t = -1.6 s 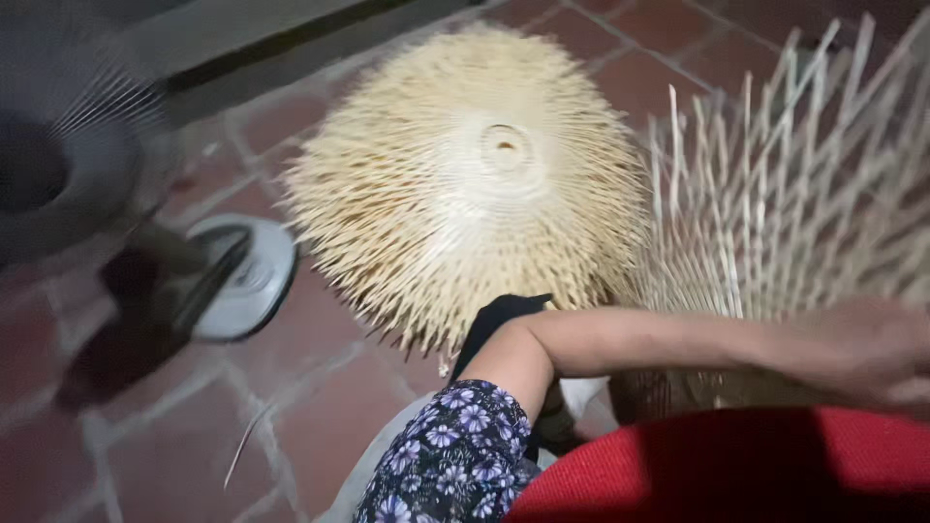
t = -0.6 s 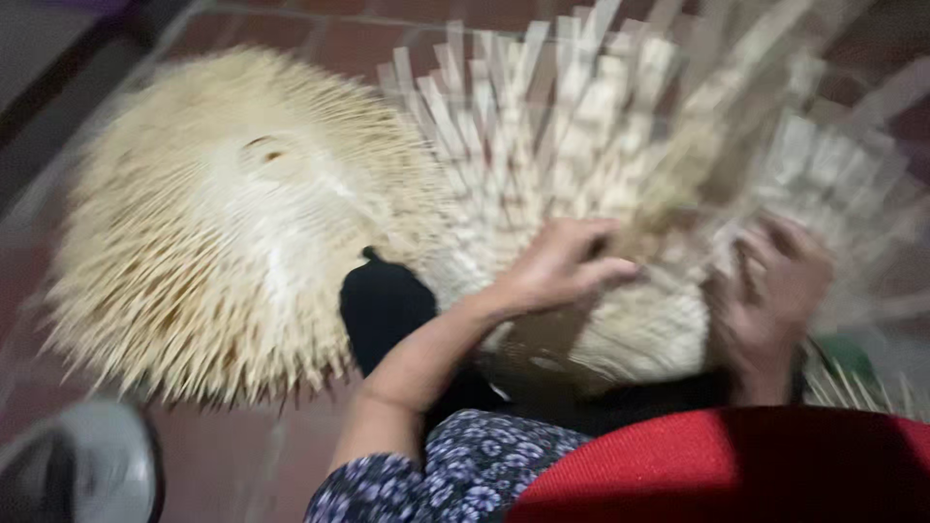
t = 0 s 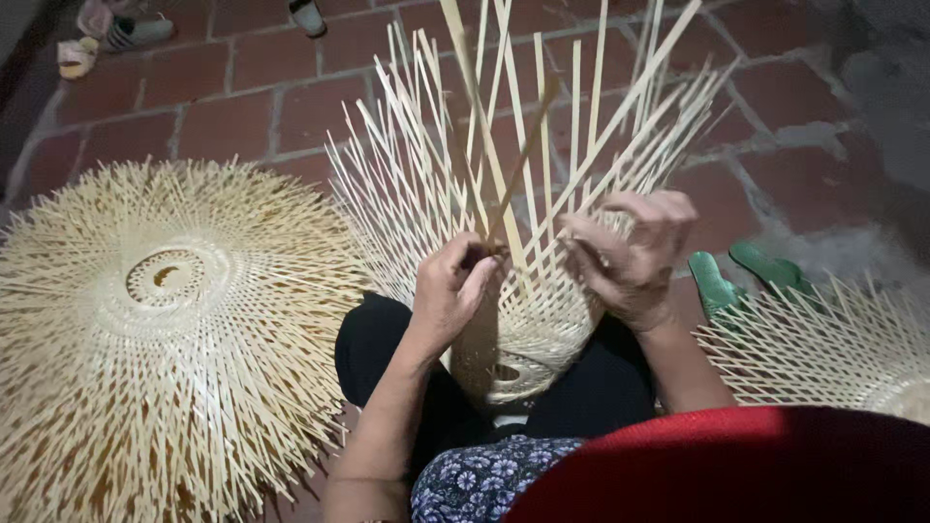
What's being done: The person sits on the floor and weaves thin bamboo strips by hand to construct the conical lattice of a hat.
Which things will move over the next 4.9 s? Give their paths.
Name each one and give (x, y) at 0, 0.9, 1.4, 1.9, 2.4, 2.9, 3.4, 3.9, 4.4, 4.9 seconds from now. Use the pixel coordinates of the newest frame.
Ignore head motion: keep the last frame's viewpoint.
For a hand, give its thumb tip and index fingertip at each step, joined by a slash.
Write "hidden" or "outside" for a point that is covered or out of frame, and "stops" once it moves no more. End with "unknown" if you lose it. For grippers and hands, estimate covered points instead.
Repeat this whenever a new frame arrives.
partly woven bamboo hat lattice: (516, 261) (491, 266) (492, 266) (487, 266) (485, 264) (490, 264) (489, 265) (474, 266) stops
left hand: (493, 259)/(491, 251) (497, 277)/(468, 249) (476, 260)/(476, 255) (475, 260)/(475, 258) (472, 257)/(470, 249) (495, 242)/(483, 235) (490, 242)/(482, 237) (438, 230)/(415, 196) (451, 256)/(437, 242) (477, 260)/(462, 244)
right hand: (555, 242)/(573, 212) (496, 203)/(529, 202) (482, 231)/(497, 205) (486, 231)/(507, 213) (495, 218)/(503, 194) (498, 209)/(511, 201) (499, 210)/(508, 196) (502, 211)/(520, 207) (504, 213)/(523, 207) (497, 210)/(510, 191)

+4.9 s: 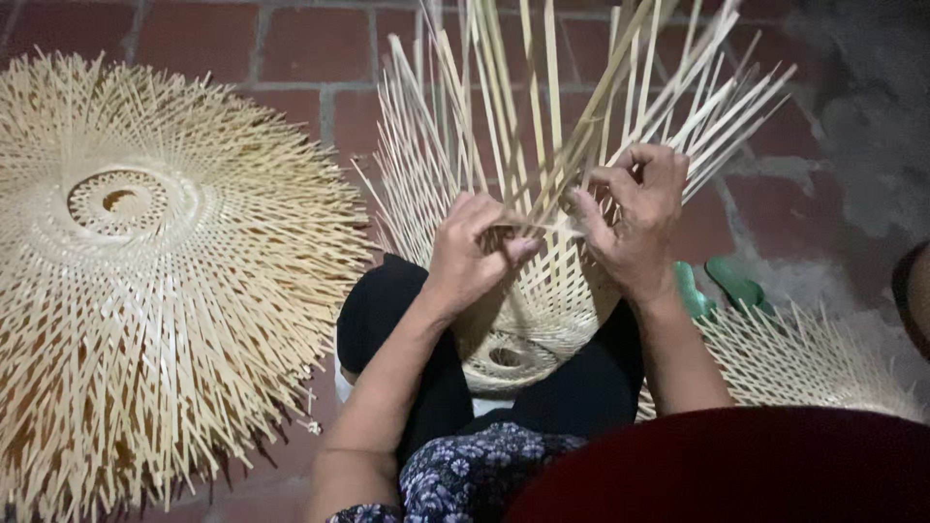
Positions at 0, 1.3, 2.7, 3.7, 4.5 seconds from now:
left hand: (532, 244)/(518, 224) (524, 245)/(518, 236) (519, 237)/(505, 229) (501, 238)/(500, 231) (490, 227)/(488, 213)
right hand: (573, 194)/(593, 176) (570, 175)/(569, 167) (545, 217)/(543, 206) (510, 210)/(519, 194) (511, 198)/(528, 186)

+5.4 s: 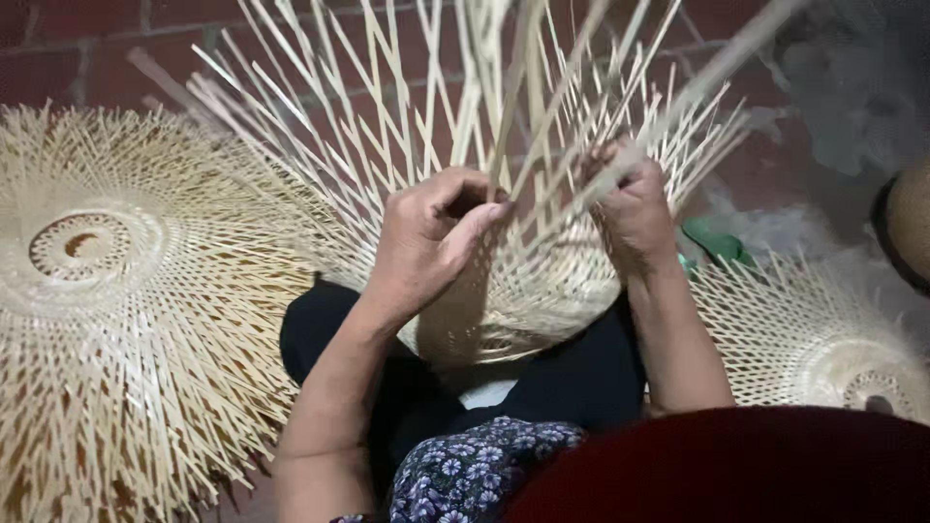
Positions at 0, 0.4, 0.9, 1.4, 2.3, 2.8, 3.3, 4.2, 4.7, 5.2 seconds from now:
left hand: (499, 210)/(501, 196) (497, 236)/(477, 178) (497, 223)/(475, 166) (508, 225)/(491, 188) (526, 225)/(526, 191) (553, 224)/(552, 210) (544, 234)/(545, 215) (531, 223)/(530, 207) (538, 225)/(532, 213) (538, 227)/(532, 211)
right hand: (595, 169)/(596, 169) (570, 150)/(563, 157) (569, 149)/(563, 157) (565, 152)/(564, 162) (570, 156)/(575, 163) (567, 154)/(583, 116) (572, 171)/(574, 154) (568, 147)/(582, 127) (540, 193)/(536, 167) (525, 177)/(535, 166)

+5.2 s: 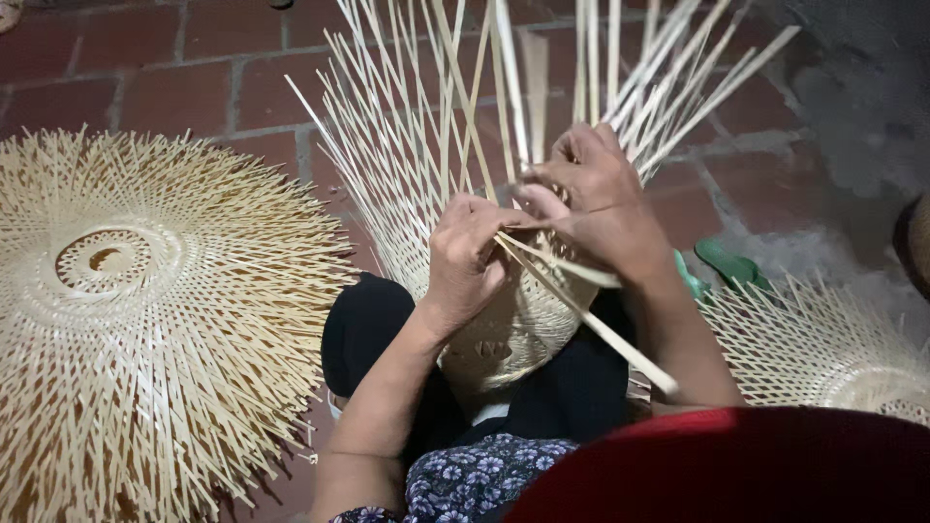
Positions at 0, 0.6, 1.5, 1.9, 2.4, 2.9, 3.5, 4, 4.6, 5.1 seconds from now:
partly woven bamboo hat lattice: (506, 240) (506, 241) (500, 241) (501, 241) (496, 235) (497, 231) (493, 234) (492, 237) stops
left hand: (537, 238)/(531, 222) (524, 219)/(512, 211) (522, 233)/(513, 214) (503, 216)/(492, 209) (509, 201)/(494, 202) (478, 194)/(445, 160) (477, 221)/(462, 187) (503, 218)/(495, 207) (505, 234)/(498, 219) (490, 222)/(478, 209)
right hand: (524, 189)/(535, 178) (567, 173)/(566, 166) (525, 198)/(525, 170) (539, 195)/(539, 181) (522, 167)/(540, 161) (528, 163)/(541, 162) (529, 161)/(545, 160) (523, 152)/(548, 142) (512, 182)/(525, 165) (532, 196)/(528, 179)

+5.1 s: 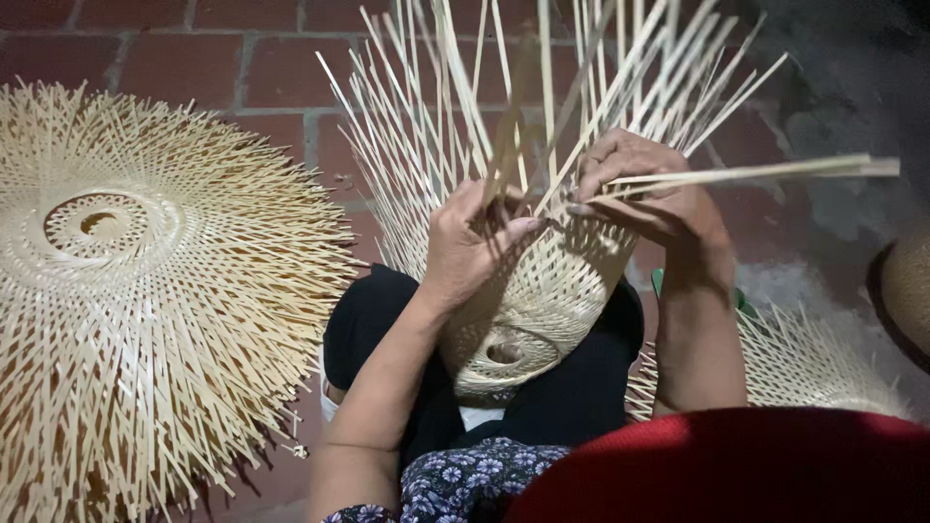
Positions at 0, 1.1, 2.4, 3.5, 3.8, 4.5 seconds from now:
partly woven bamboo hat lattice: (526, 240) (526, 241) (523, 238) (511, 236) (532, 235) (554, 257)
left hand: (530, 224)/(517, 210) (519, 220)/(513, 215) (504, 219)/(503, 213) (463, 187)/(460, 175) (473, 185)/(476, 189) (572, 250)/(565, 215)
right hand: (581, 202)/(578, 185) (540, 201)/(543, 189) (526, 170)/(539, 155) (538, 165)/(549, 158) (615, 158)/(617, 169) (625, 211)/(630, 211)

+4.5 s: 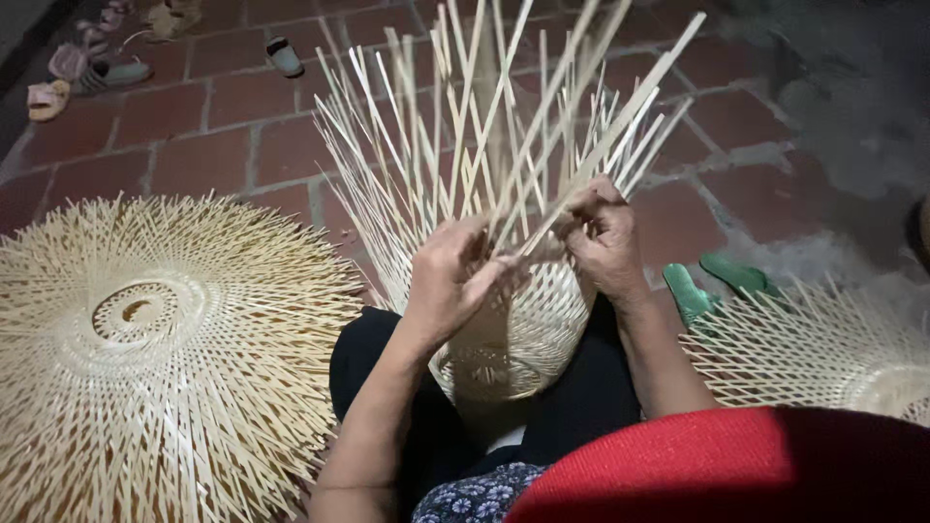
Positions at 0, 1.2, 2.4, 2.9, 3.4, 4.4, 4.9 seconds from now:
left hand: (511, 260)/(498, 230) (532, 261)/(521, 249) (517, 255)/(505, 246) (496, 253)/(491, 243) (503, 255)/(493, 248) (438, 233)/(440, 236) (474, 242)/(462, 224)
right hand: (564, 216)/(568, 214) (569, 246)/(572, 234) (549, 233)/(548, 218) (540, 205)/(551, 181) (504, 233)/(513, 212) (533, 205)/(541, 205) (524, 196)/(525, 196)

